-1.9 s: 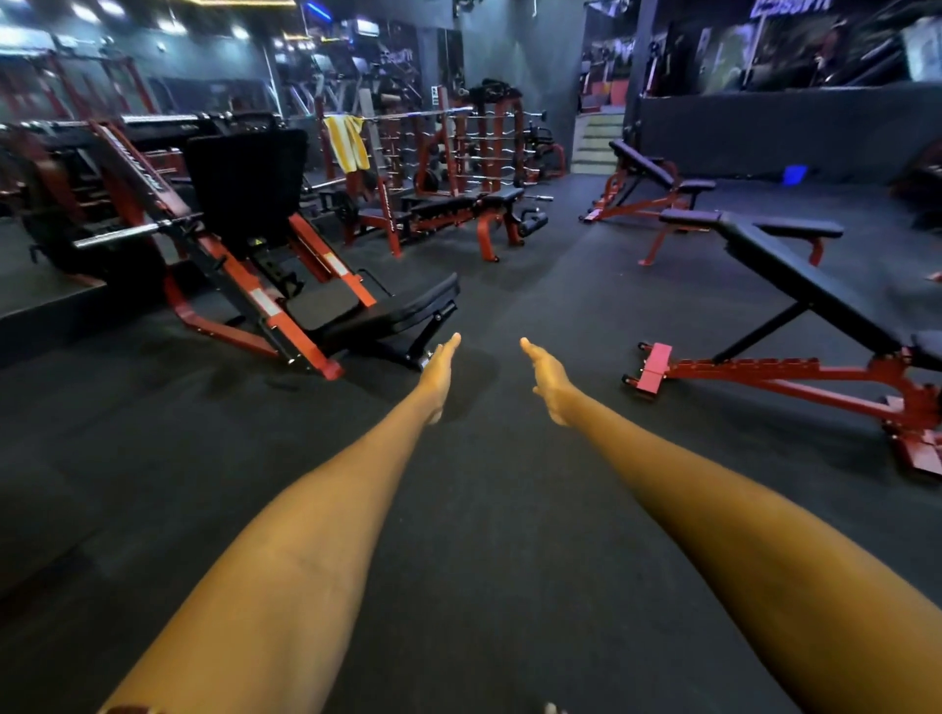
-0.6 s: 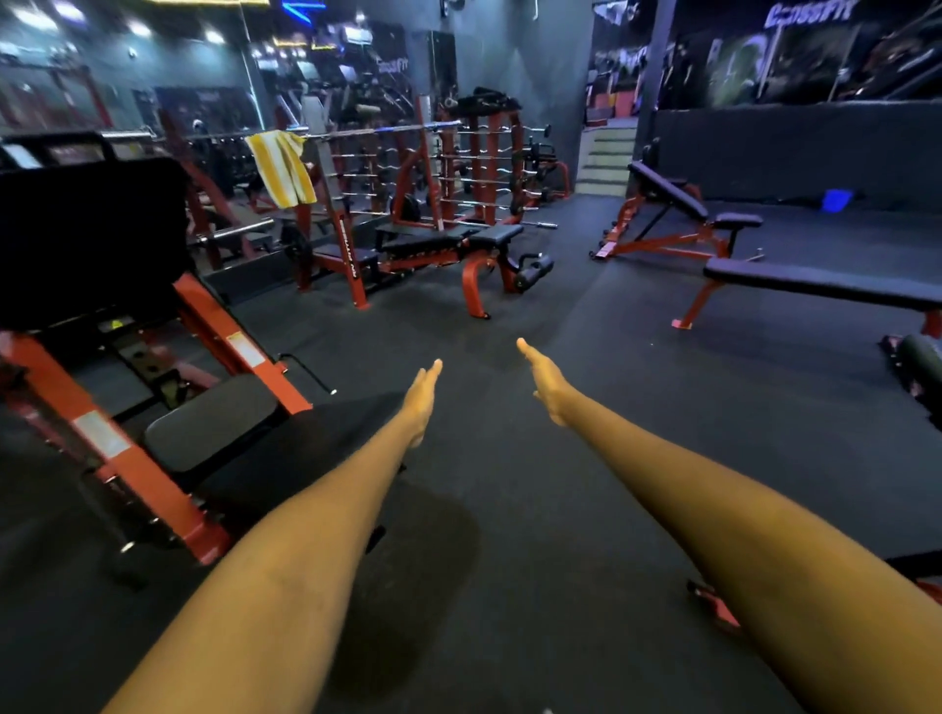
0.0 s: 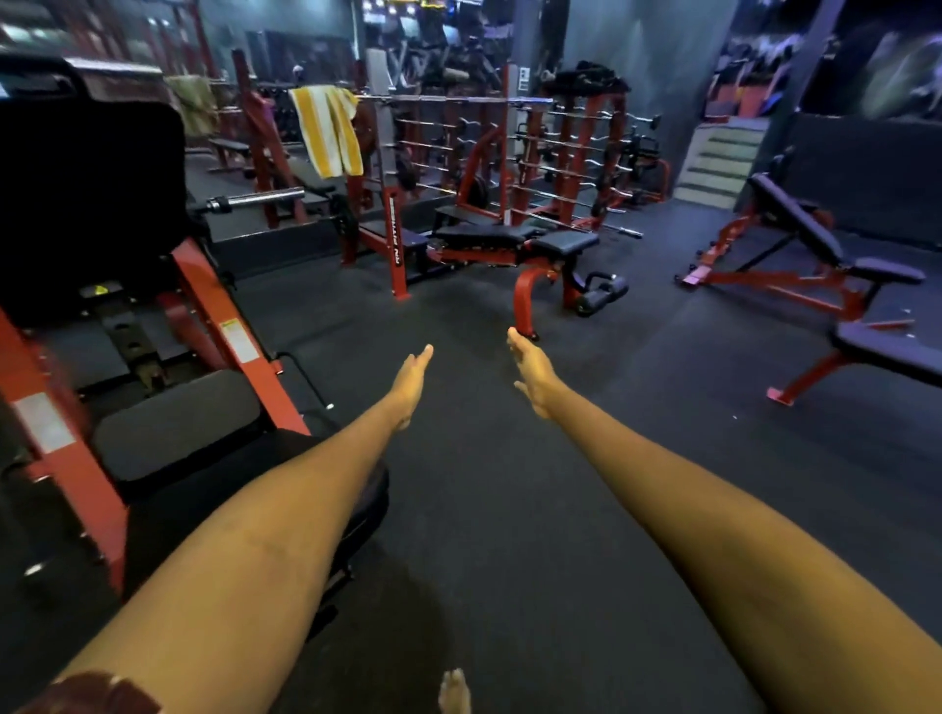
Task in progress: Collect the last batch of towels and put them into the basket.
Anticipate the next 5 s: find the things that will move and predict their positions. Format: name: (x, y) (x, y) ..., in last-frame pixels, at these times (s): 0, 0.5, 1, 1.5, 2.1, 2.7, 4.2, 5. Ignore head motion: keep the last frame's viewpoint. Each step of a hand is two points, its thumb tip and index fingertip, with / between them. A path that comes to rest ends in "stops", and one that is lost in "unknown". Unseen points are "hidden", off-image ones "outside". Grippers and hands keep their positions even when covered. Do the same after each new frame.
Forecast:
yellow and white striped towel: (328, 130) (328, 130) (328, 130) (328, 130) (328, 130) (328, 130) (330, 120) (329, 156)
left hand: (431, 342)/(418, 355) (444, 233)/(430, 244) (422, 188)/(410, 198) (379, 161)/(367, 167) (362, 134)/(354, 133) (340, 113)/(322, 110) (342, 114)/(326, 117) (336, 128)/(319, 127)
right hand: (507, 329)/(510, 339) (488, 223)/(488, 233) (459, 174)/(454, 182) (410, 152)/(407, 159) (383, 128)/(379, 133) (345, 107)/(345, 106) (343, 107)/(341, 102) (340, 146)/(326, 127)

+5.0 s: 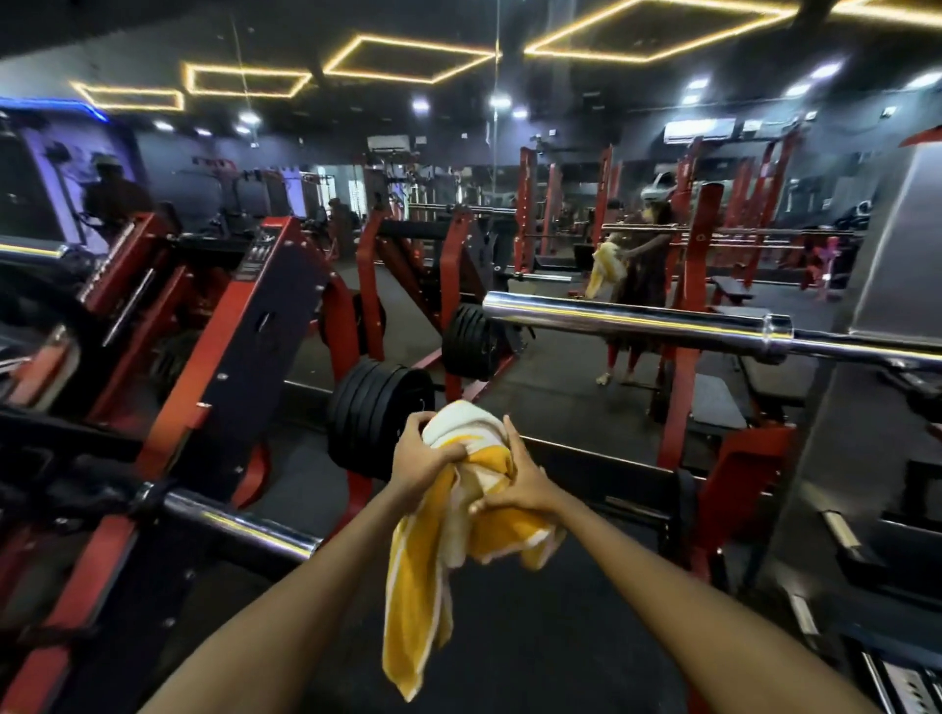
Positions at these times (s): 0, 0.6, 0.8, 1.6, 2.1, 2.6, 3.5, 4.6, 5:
yellow and white striped towel: (459, 501) (378, 477) (343, 487) outside hidden hidden hidden hidden hidden
left hand: (469, 450)/(441, 419) (397, 451)/(359, 410) (347, 453)/(322, 431) outside unknown
right hand: (466, 507)/(503, 413) (398, 413)/(406, 420) (365, 423)/(353, 431) outside unknown

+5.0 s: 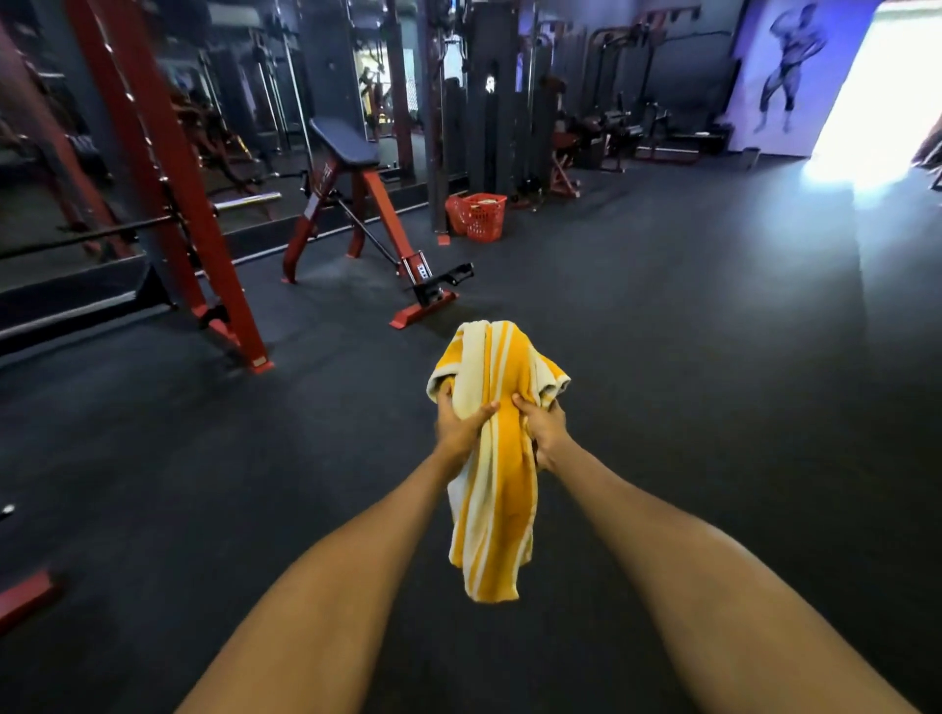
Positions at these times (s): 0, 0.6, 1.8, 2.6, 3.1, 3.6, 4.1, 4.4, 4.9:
yellow and white striped towel: (495, 436) (519, 297) (514, 201) (526, 173) (540, 167) (543, 158) (532, 147) (525, 147) (514, 150)
left hand: (499, 398)/(457, 376) (519, 270)/(492, 269) (505, 179)/(502, 185) (513, 155)/(515, 164) (530, 151)/(531, 158) (532, 145)/(532, 151) (523, 136)/(521, 141) (524, 137)/(517, 142) (512, 142)/(505, 148)
right hand: (511, 393)/(531, 390) (528, 271)/(539, 276) (521, 185)/(527, 191) (530, 158)/(534, 165) (544, 154)/(548, 161) (546, 147)/(547, 151) (534, 139)/(534, 141) (525, 140)/(524, 144) (515, 146)/(513, 150)

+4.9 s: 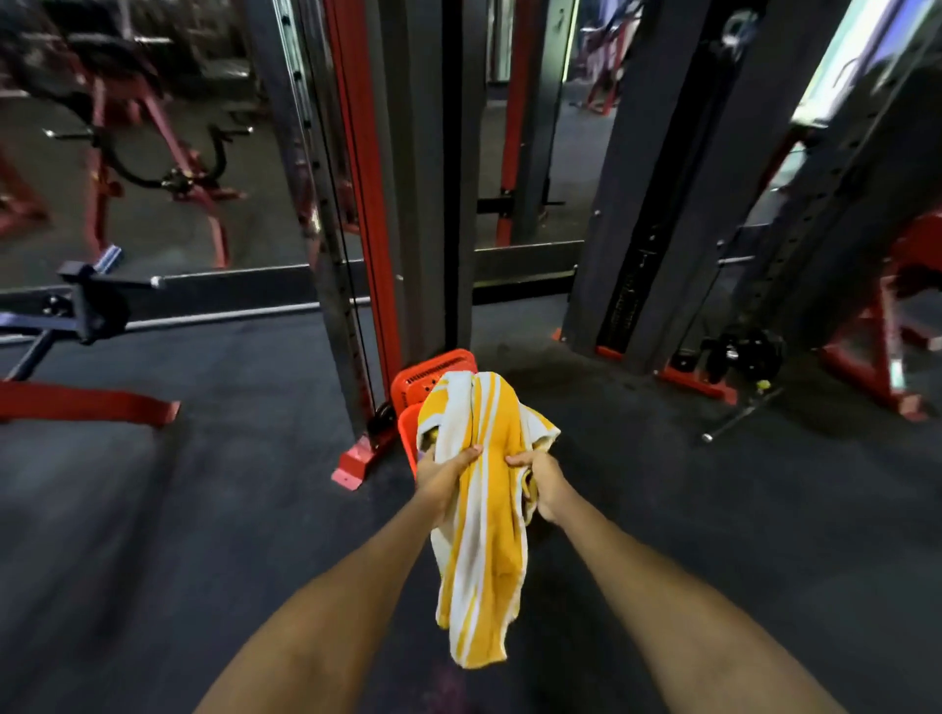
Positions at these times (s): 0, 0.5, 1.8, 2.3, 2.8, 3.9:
yellow and white striped towel: (481, 489) (496, 393) (476, 443) (468, 439) stops
left hand: (480, 445)/(451, 440) (490, 361)/(471, 371) (486, 444)/(459, 430) (451, 439)/(443, 425) (472, 407)/(451, 415) (455, 397)/(447, 400)
right hand: (502, 465)/(505, 456) (508, 375)/(511, 375) (487, 429)/(499, 410) (487, 421)/(480, 408) (470, 421)/(464, 400) (467, 387)/(469, 392)

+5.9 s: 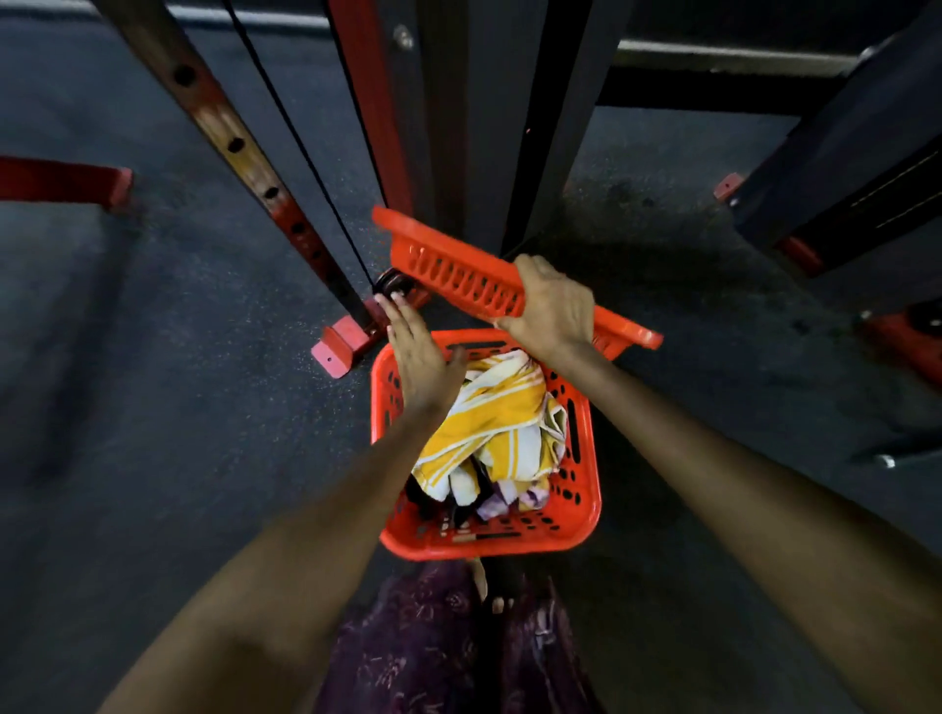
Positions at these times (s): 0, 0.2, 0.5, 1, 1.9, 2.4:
red perforated basket lid: (500, 286) (517, 280) (493, 353) (466, 456) (484, 429) (484, 429)
left hand: (457, 353)/(392, 298) (454, 395)/(392, 342) (444, 440)/(384, 405) (382, 477)/(318, 466) (442, 468)/(392, 455) (459, 478)/(447, 433)
right hand: (495, 317)/(515, 270) (499, 342)/(547, 282) (572, 380)/(607, 386) (579, 446)/(569, 446) (556, 410)/(588, 412) (520, 440)/(545, 414)

